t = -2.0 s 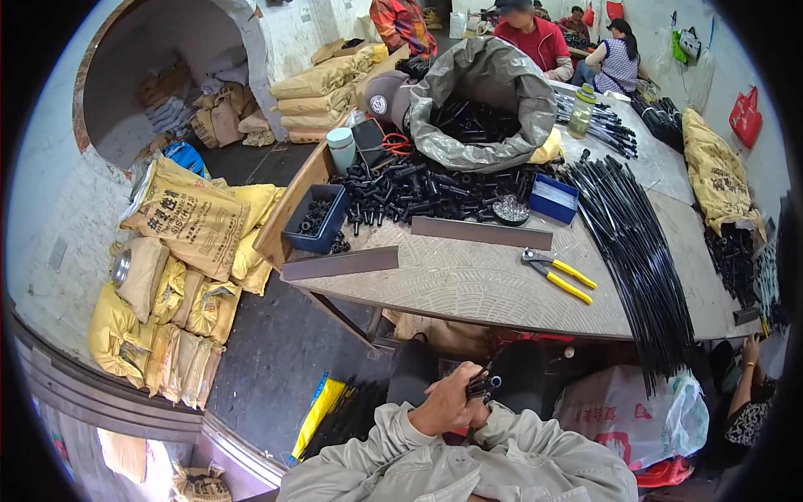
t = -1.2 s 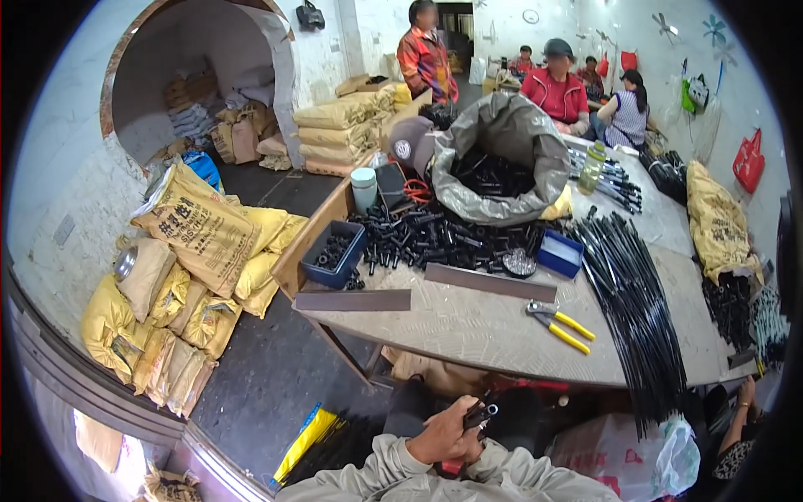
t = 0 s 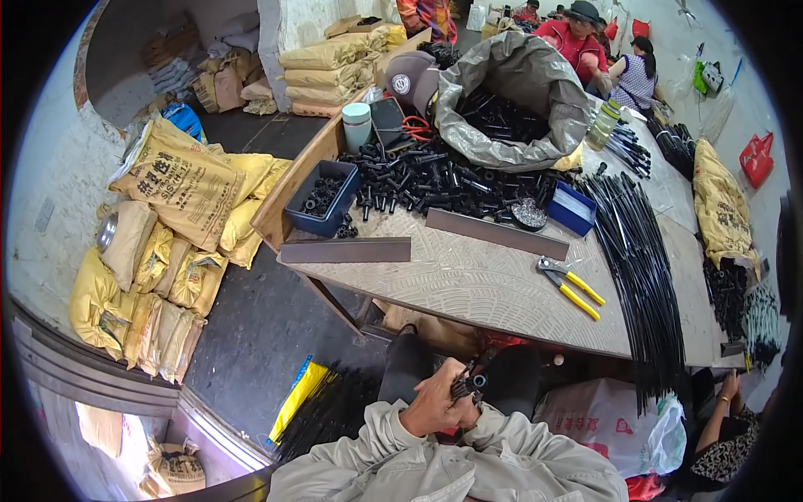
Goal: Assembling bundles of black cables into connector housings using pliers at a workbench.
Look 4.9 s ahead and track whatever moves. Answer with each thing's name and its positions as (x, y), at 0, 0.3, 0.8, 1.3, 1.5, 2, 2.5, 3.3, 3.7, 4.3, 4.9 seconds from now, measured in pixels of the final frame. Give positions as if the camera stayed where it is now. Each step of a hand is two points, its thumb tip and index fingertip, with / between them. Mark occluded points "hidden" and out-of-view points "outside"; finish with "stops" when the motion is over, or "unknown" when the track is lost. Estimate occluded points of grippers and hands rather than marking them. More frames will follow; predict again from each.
yellow-handled pliers: (567, 284) (567, 284) (567, 284) (564, 324) (520, 368) (514, 371) (503, 377) (503, 430) (498, 437) (496, 384) (495, 382)
bundle of black rods with connector: (468, 385) (453, 390) (403, 367) (428, 377) (436, 375) (435, 372) (433, 371) (425, 418) (430, 423) (430, 386) (444, 378)
left hand: (468, 390)/(467, 377) (457, 393)/(456, 383) (438, 371)/(428, 362) (457, 378)/(452, 372) (461, 378)/(460, 373) (456, 380)/(454, 375) (454, 383)/(450, 376) (449, 444)/(469, 405) (447, 442)/(469, 407) (467, 412)/(463, 371) (471, 397)/(467, 369)
right hand: (424, 382)/(431, 369) (424, 407)/(420, 381) (571, 299)/(588, 289) (556, 345)/(552, 338) (533, 358)/(528, 337) (525, 346)/(528, 352) (513, 363)/(514, 355) (520, 449)/(504, 418) (518, 450)/(500, 430) (525, 397)/(513, 375) (502, 400)/(506, 384)

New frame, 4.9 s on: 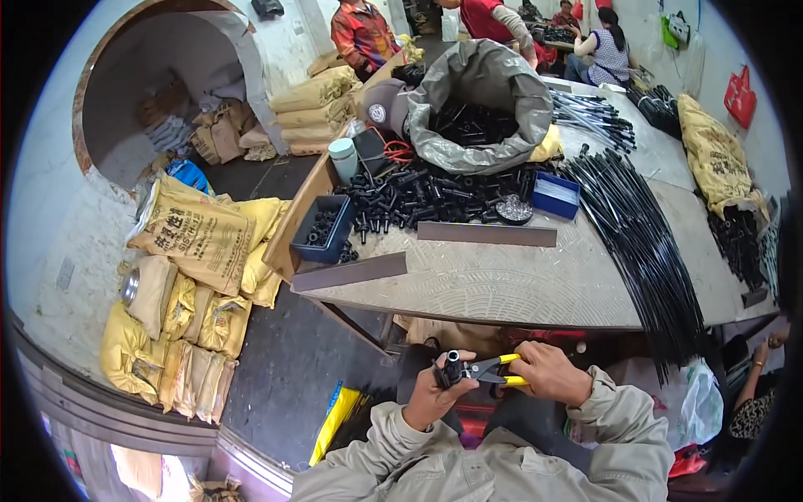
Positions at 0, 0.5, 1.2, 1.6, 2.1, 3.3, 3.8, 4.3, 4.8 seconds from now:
yellow-handled pliers: (502, 369) (480, 349) (631, 316) (619, 365) (612, 317) (536, 384) (521, 380) (507, 389) (486, 395)
bundle of black rods with connector: (448, 369) (412, 375) (363, 344) (391, 384) (391, 330) (477, 380) (476, 376) (446, 368) (423, 368)
left hand: (476, 384)/(470, 358) (439, 375)/(419, 339) (355, 317)/(330, 284) (417, 366)/(373, 323) (412, 331)/(380, 308) (480, 389)/(455, 354) (477, 386)/(452, 349) (452, 372)/(423, 342) (439, 371)/(417, 341)
right hand: (513, 386)/(513, 369) (466, 365)/(459, 357) (627, 311)/(613, 307) (620, 356)/(606, 342) (616, 306)/(611, 292) (527, 381)/(528, 367) (506, 384)/(505, 371) (493, 394)/(488, 389) (466, 411)/(460, 405)

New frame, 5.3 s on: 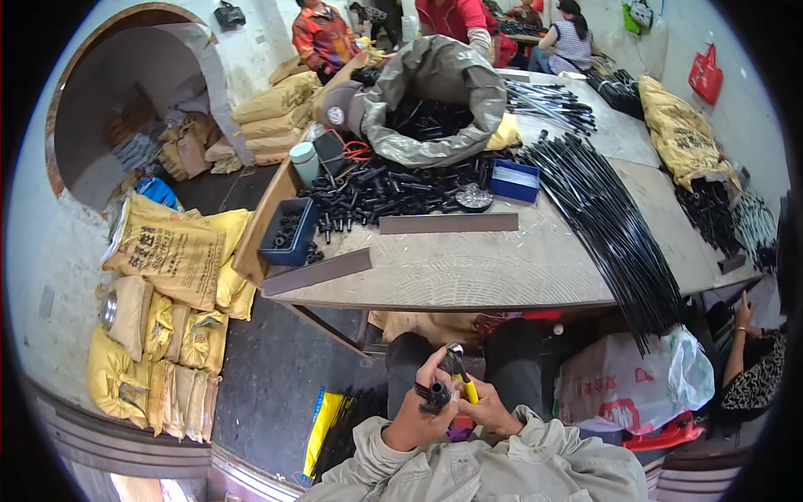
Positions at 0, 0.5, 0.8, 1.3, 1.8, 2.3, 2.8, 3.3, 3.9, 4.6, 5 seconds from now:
yellow-handled pliers: (467, 380) (474, 378) (470, 371) (471, 363) (472, 361) (475, 353) (456, 339) (443, 302) (460, 354) (531, 390) (541, 300)
bundle of black rods with connector: (434, 397) (439, 398) (435, 382) (436, 367) (438, 372) (389, 353) (383, 353) (382, 345) (388, 343) (397, 352) (455, 320)
left hand: (457, 396)/(441, 353) (466, 404)/(458, 352) (464, 387)/(451, 339) (462, 378)/(457, 355) (456, 377)/(455, 361) (416, 355)/(409, 353) (410, 354)/(403, 349) (408, 342)/(408, 346) (412, 344)/(417, 351) (422, 351)/(415, 350) (465, 329)/(459, 334)
right hand: (451, 404)/(448, 388) (457, 414)/(454, 400) (454, 404)/(451, 390) (454, 395)/(453, 383) (453, 391)/(453, 376) (462, 373)/(454, 368) (450, 355)/(438, 363) (442, 308)/(430, 318) (463, 364)/(453, 376) (530, 406)/(522, 412) (547, 316)/(534, 335)

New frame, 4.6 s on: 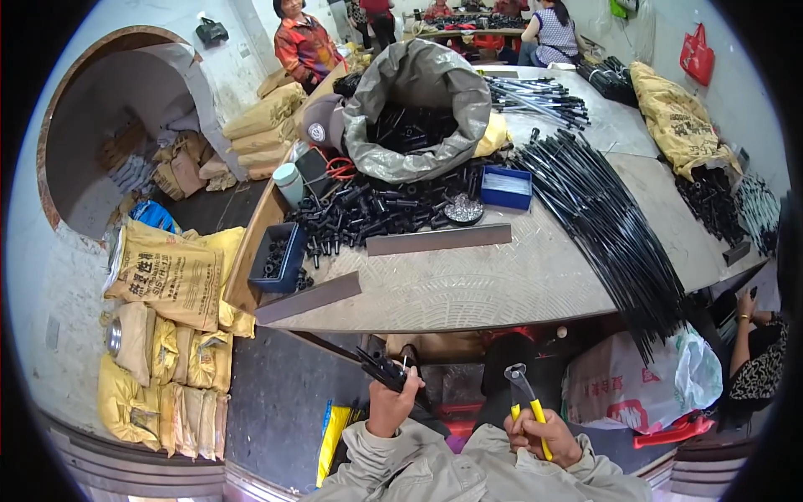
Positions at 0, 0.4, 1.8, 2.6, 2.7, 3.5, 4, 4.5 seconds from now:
yellow-handled pliers: (527, 407) (531, 322) (470, 317) (443, 314) (435, 289) (457, 364) (484, 392) (417, 319)
bundle of black rods with connector: (389, 374) (446, 338) (414, 366) (398, 365) (398, 368) (358, 361) (364, 389) (357, 393)
left hand: (415, 372)/(407, 371) (457, 348)/(451, 352) (431, 373)/(428, 378) (416, 366)/(415, 376) (415, 372)/(414, 379) (386, 365)/(379, 365) (387, 382)/(378, 380) (378, 385)/(369, 383)
right hand: (527, 423)/(519, 430) (538, 340)/(525, 358) (472, 318)/(462, 327) (445, 322)/(439, 339) (436, 302)/(429, 323) (451, 388)/(448, 384) (475, 409)/(471, 422) (413, 322)/(412, 331)

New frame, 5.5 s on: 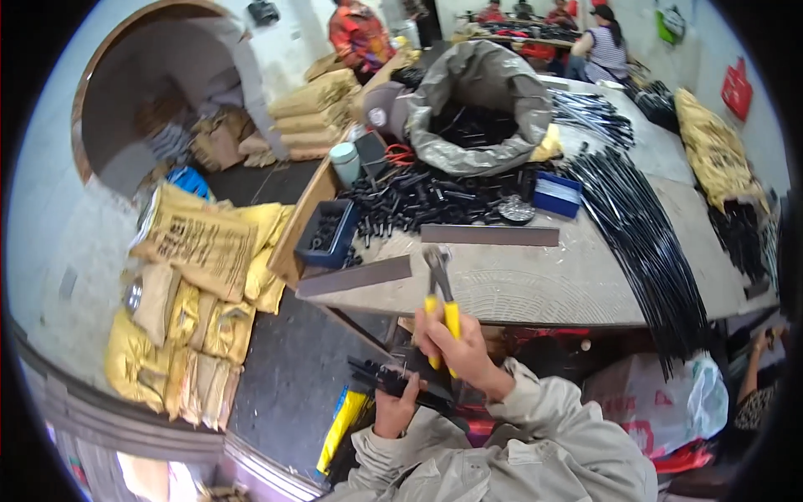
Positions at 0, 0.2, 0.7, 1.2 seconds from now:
yellow-handled pliers: (440, 304) (412, 242) (470, 343) (470, 309)
bundle of black rods with connector: (397, 383) (401, 389) (384, 373) (379, 371)
left hand: (415, 375)/(410, 376) (419, 382)/(409, 373) (408, 366)/(398, 364) (389, 355)/(383, 357)
right hand: (427, 322)/(422, 333) (394, 250)/(395, 267) (487, 362)/(471, 344) (456, 323)/(451, 325)

